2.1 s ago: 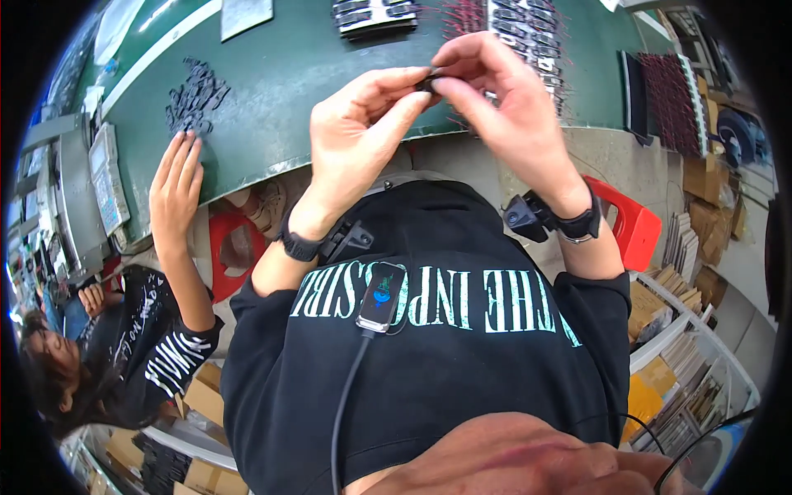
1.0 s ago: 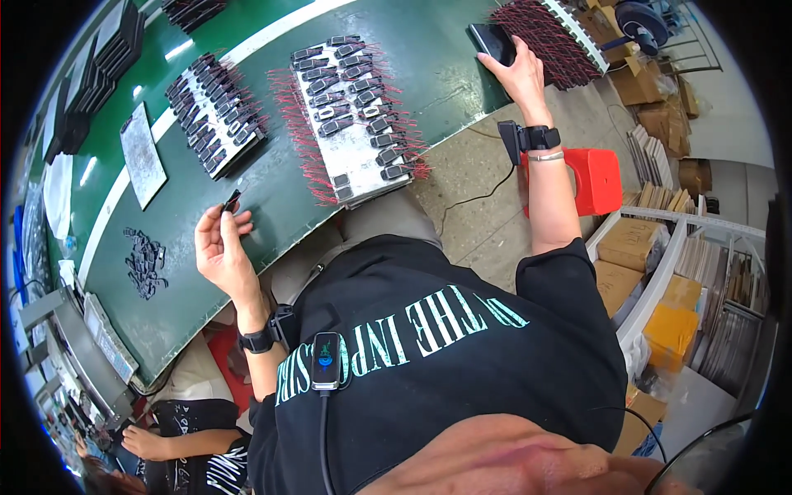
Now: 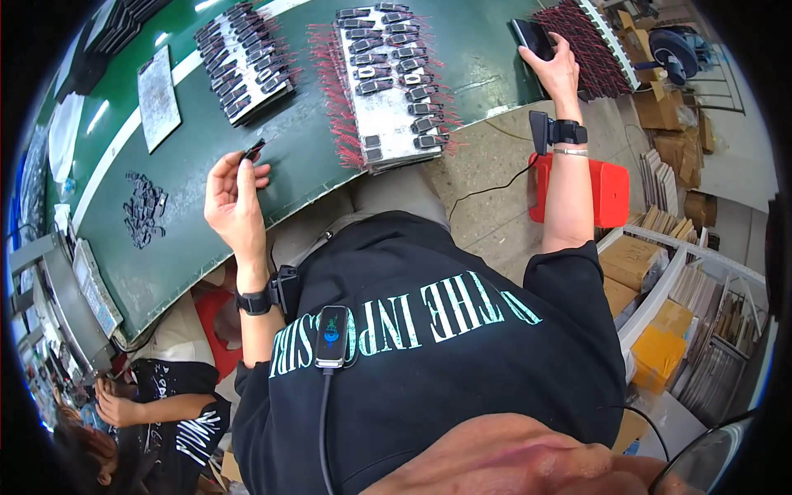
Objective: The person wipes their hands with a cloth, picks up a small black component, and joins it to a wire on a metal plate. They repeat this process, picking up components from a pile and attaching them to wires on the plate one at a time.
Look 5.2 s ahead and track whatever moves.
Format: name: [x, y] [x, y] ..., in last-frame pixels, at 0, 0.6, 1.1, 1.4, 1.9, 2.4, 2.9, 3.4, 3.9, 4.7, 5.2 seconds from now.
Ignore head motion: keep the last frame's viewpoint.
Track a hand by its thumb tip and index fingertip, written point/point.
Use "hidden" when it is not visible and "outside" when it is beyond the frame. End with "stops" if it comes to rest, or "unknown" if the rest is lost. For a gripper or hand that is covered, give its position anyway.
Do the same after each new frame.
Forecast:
black component with red wires: [254, 151] [371, 105] [382, 96] stops
black plastic housing: hidden hidden hidden hidden hidden [188, 192] [240, 178] [250, 160] [322, 141] [337, 144] [346, 143]
small black wired speaker: [372, 141] [372, 141] [368, 138] [377, 132] [393, 123] [410, 132] [393, 121] [357, 117] [331, 138] [340, 143] [350, 141]
left hand: [244, 163]/[240, 153] [350, 112]/[348, 98] [355, 106]/[349, 94] [257, 156]/[252, 147] [186, 198]/[179, 190] [187, 195]/[183, 185] [244, 185]/[230, 177] [259, 173]/[245, 158] [327, 154]/[319, 125] [340, 158]/[328, 132] [342, 160]/[335, 129]
right hand: [521, 49]/[556, 33] [437, 136]/[428, 123] [399, 142]/[387, 130] [408, 135]/[399, 122] [408, 125]/[393, 106] [425, 131]/[409, 109] [405, 120]/[394, 102] [374, 119]/[365, 105] [347, 138]/[341, 124] [352, 139]/[346, 131] [359, 141]/[354, 124]

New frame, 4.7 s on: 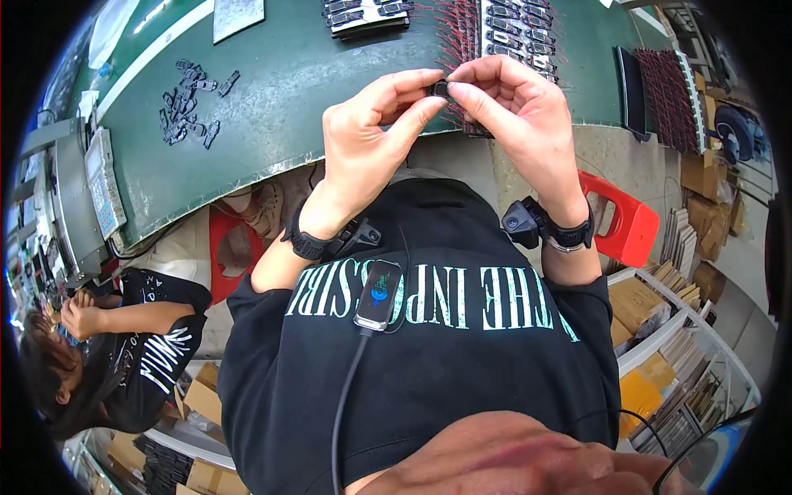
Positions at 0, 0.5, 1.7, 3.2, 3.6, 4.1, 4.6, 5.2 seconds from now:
black plastic housing: [437, 89] [446, 91] [504, 93] hidden hidden hidden hidden [483, 70]
small black wired speaker: [442, 89] [452, 90] [498, 91] hidden hidden hidden hidden [476, 69]
black plastic housing: hidden hidden hidden [447, 86] [405, 77] [420, 86] [436, 99] [461, 135]
small black wired speaker: [470, 111] [470, 111] [470, 111] [479, 94] [411, 77] [424, 86] [439, 99] [464, 135]
left hand: [435, 105]/[430, 75] [435, 107]/[438, 74] [437, 100]/[442, 82] [438, 100]/[438, 70] [409, 92]/[411, 60] [420, 100]/[421, 76] [432, 107]/[434, 88] [449, 139]/[456, 126]
right hand: [457, 90]/[452, 80] [463, 94]/[461, 77] [522, 96]/[519, 86] [493, 100]/[488, 80] [425, 78]/[422, 64] [440, 89]/[436, 76] [454, 97]/[450, 79] [471, 142]/[472, 118]

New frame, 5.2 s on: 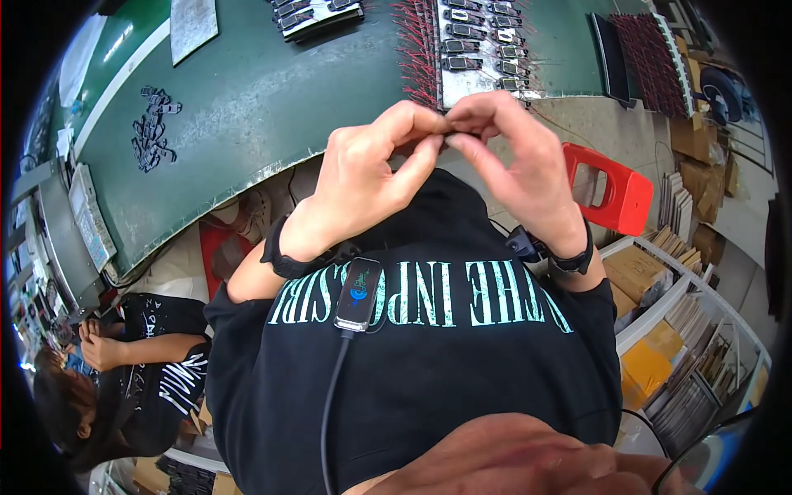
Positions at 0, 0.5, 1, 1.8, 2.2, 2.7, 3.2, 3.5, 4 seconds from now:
black plastic housing: [445, 134] [451, 105] [472, 103] [452, 95] [454, 108] [457, 79] stops
small black wired speaker: [448, 134] [454, 105] [467, 103] [446, 95] [450, 108] [452, 79] stops
metal plate of black components: [483, 43] [483, 43] [483, 43] [483, 43] [483, 43] [483, 43] [483, 43] [473, 31] [475, 25]
left hand: [433, 137]/[439, 123] [441, 114]/[439, 112] [449, 94]/[443, 111] [430, 85]/[435, 103] [438, 86]/[442, 111] [410, 73]/[412, 82] outside outside outside
right hand: [456, 138]/[455, 114] [460, 113]/[452, 84] [475, 116]/[466, 86] [476, 106]/[468, 85] [474, 112]/[464, 97] [478, 93]/[467, 74] [484, 124]/[485, 103] [477, 127]/[478, 106] [474, 126]/[475, 107]

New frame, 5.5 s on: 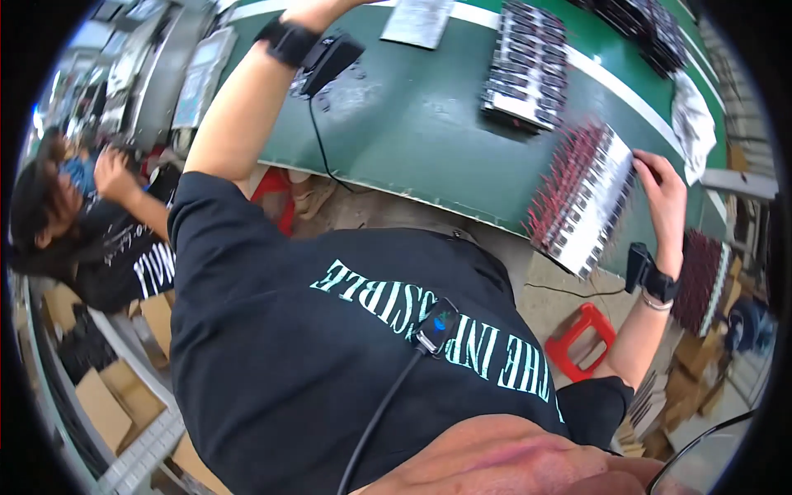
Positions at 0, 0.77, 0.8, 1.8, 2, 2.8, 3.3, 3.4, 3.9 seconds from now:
black plastic housing: hidden [401, 77] [415, 96] [542, 182] [544, 190] [543, 207] [507, 98] [511, 99] hidden
small black wired speaker: [632, 162] [656, 179] [642, 182] [547, 187] [547, 192] [547, 208] [502, 96] [505, 96] hidden
left hand: outside [385, 84]/[396, 74] [405, 90]/[417, 80] [535, 173]/[537, 174] [537, 180]/[539, 180] [533, 198]/[531, 191] [498, 94]/[493, 86] [498, 93]/[493, 88] [490, 104]/[487, 96]
right hand: [640, 164]/[638, 156] [661, 187]/[656, 171] [653, 189]/[647, 173] [557, 196]/[559, 188] [556, 206]/[560, 195] [552, 221]/[559, 200] [637, 210]/[635, 197] [645, 202]/[642, 190] [637, 174]/[638, 166]

